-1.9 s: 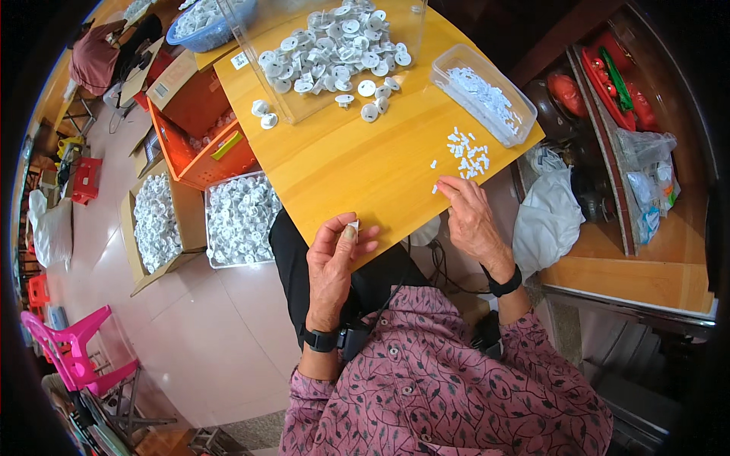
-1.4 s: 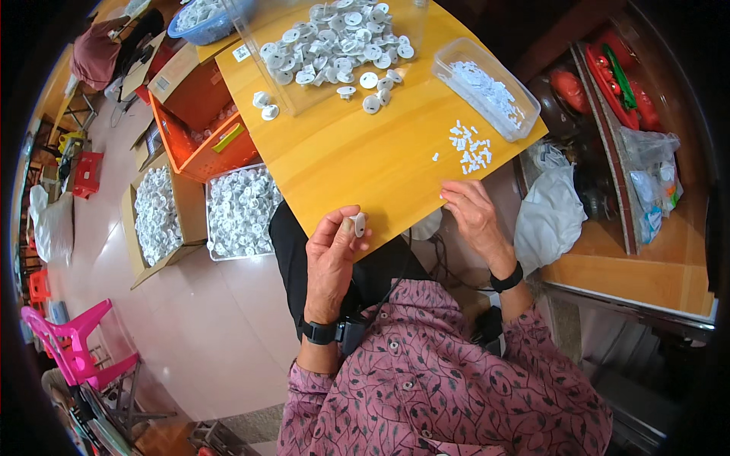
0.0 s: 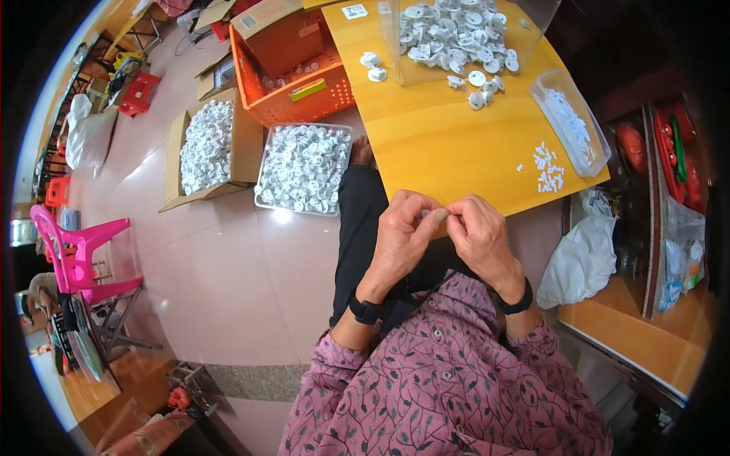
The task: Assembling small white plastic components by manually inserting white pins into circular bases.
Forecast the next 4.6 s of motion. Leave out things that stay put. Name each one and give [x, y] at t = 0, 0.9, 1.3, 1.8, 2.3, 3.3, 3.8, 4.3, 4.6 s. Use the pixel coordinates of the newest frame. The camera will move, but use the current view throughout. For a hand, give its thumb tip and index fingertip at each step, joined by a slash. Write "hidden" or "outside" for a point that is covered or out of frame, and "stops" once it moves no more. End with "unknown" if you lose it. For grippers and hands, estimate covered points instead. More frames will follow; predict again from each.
left hand: [439, 214]/[434, 211] [418, 200]/[430, 196] [414, 203]/[422, 183] [420, 214]/[423, 187] [425, 221]/[426, 192] [429, 225]/[430, 199] stops

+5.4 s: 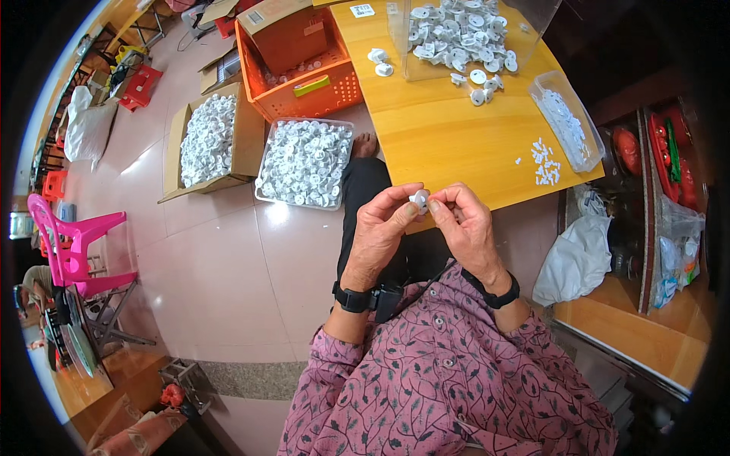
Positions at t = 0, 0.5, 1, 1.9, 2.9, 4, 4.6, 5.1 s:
white round plastic base: [477, 97] [477, 97] [477, 97] [477, 97] [477, 97] [462, 139] [450, 150] [451, 151]
left hand: [413, 206]/[417, 186] [420, 211]/[421, 191] [408, 213]/[411, 196] [288, 163]/[293, 164] [376, 178]/[379, 172] [437, 172]/[433, 165] [449, 165]/[436, 138] [451, 160]/[440, 142]
right hand: [433, 204]/[436, 204] [430, 206]/[437, 205] [416, 205]/[422, 205] [408, 237]/[412, 234] [517, 182]/[519, 177] [482, 140]/[466, 130] [519, 179]/[521, 171] [517, 177]/[518, 164]

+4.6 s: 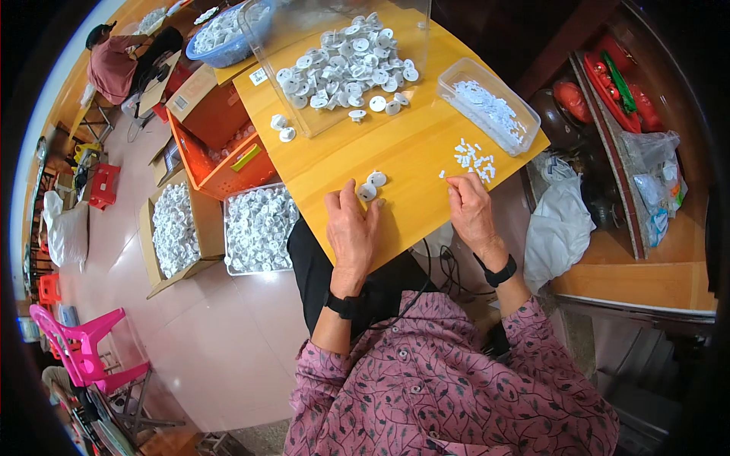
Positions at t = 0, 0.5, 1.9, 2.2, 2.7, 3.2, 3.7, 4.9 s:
white round plastic base: [367, 192] [369, 192] [366, 206] [372, 215] [378, 236] [376, 239] [382, 241] [376, 244]
small white plastic pin: [441, 174] [443, 172] [445, 213] [444, 218] [420, 233] [390, 240] [394, 237] [387, 244]
left hand: [374, 204]/[352, 183] [375, 199]/[358, 185] [371, 211]/[357, 190] [378, 224]/[369, 202] [371, 244]/[374, 216] [382, 247]/[377, 223] [383, 247]/[381, 231] [365, 250]/[373, 234]
right hand: [452, 190]/[451, 181] [449, 188]/[446, 175] [448, 229]/[446, 214] [453, 226]/[448, 218] [428, 233]/[432, 227] [403, 241]/[404, 238] [401, 235]/[403, 233] [395, 245]/[400, 243]

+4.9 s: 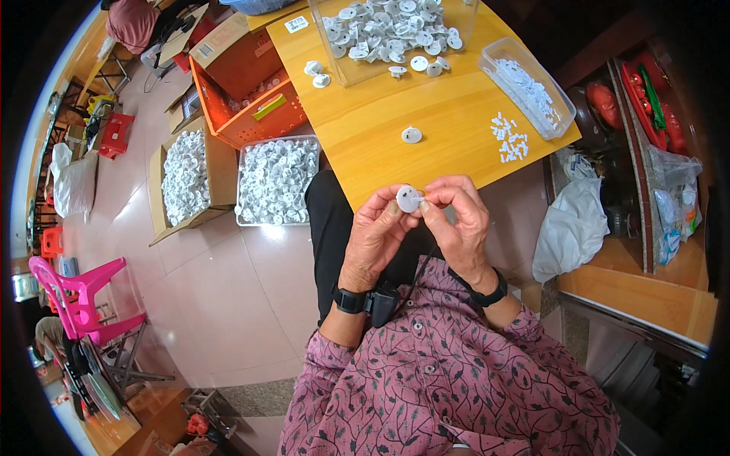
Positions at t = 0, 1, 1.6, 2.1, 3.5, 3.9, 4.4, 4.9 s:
white round plastic base: [408, 198] [407, 201] [405, 202] [402, 204] [391, 206] [372, 215] [348, 220] [341, 223]
left hand: [394, 204]/[403, 189] [393, 206]/[400, 189] [400, 211]/[400, 192] [399, 211]/[400, 192] [385, 211]/[389, 194] [366, 221]/[371, 203] [342, 225]/[345, 208] [336, 227]/[340, 210]
right hand: [426, 203]/[431, 201] [423, 208]/[428, 206] [423, 210]/[430, 207] [419, 211]/[425, 208] [403, 209]/[407, 207] [386, 217]/[388, 217] [361, 222]/[363, 221] [352, 223]/[355, 223]

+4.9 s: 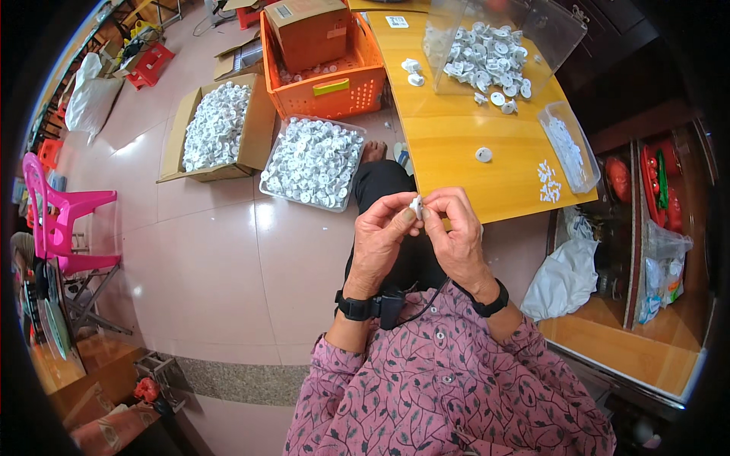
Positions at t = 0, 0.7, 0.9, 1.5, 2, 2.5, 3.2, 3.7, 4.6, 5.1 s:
white round plastic base: [416, 207] [402, 207] [349, 190] hidden hidden hidden hidden hidden hidden hidden
white round plastic base: [484, 155] [484, 155] [484, 155] [484, 155] [484, 155] [484, 155] [479, 158] [450, 204] [457, 206] [461, 209]
small white plastic pin: hidden hidden hidden hidden hidden hidden hidden hidden [535, 197] [526, 210]
left hand: [410, 211]/[415, 197] [394, 209]/[398, 197] [340, 194]/[343, 184] [283, 187]/[283, 188] [295, 169]/[291, 168] [299, 177]/[300, 175] [424, 194]/[425, 187] [454, 207]/[454, 187] [454, 203]/[458, 189] [457, 209]/[462, 195]
right hand: [430, 210]/[433, 210] [415, 211]/[418, 210] [406, 243]/[409, 241] [425, 283]/[421, 277] [417, 276]/[412, 265] [428, 277]/[425, 265] [487, 166]/[486, 153] [459, 204]/[456, 200] [535, 219]/[538, 202] [528, 221]/[531, 214]

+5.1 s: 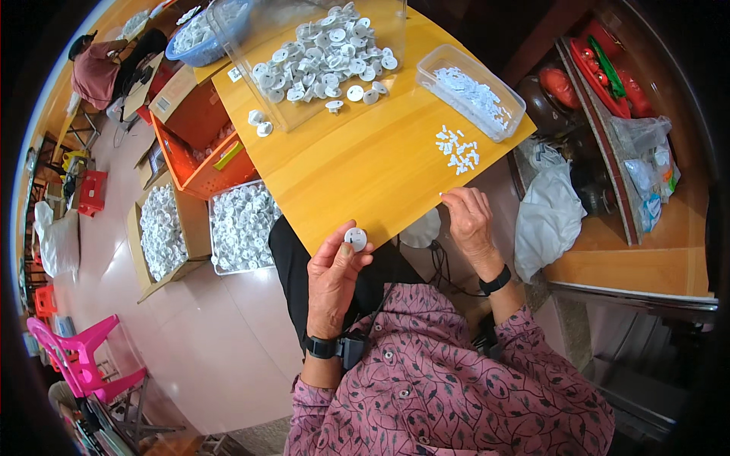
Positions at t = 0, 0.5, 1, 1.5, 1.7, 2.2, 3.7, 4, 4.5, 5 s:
white round plastic base: [355, 239] [358, 238] [354, 242] [355, 243] [354, 244] [351, 245] [340, 247] [340, 250] [333, 254] hidden
small white plastic pin: [441, 194] [392, 229] [362, 238] hidden hidden hidden hidden hidden hidden hidden
left hand: [345, 245]/[351, 223] [350, 245]/[353, 223] [345, 250]/[349, 226] [351, 252]/[349, 227] [356, 256]/[352, 231] [343, 253]/[346, 229] [340, 256]/[341, 234] [329, 254]/[337, 233] [328, 258]/[331, 238] [252, 261]/[256, 254]
right hand: [450, 203]/[448, 196] [399, 229]/[404, 227] [367, 239]/[373, 237] [369, 242]/[371, 239] [369, 244]/[371, 239] [365, 245]/[368, 241] [356, 249]/[355, 246] [354, 248]/[355, 245] [344, 253]/[344, 250] [336, 272]/[338, 269]

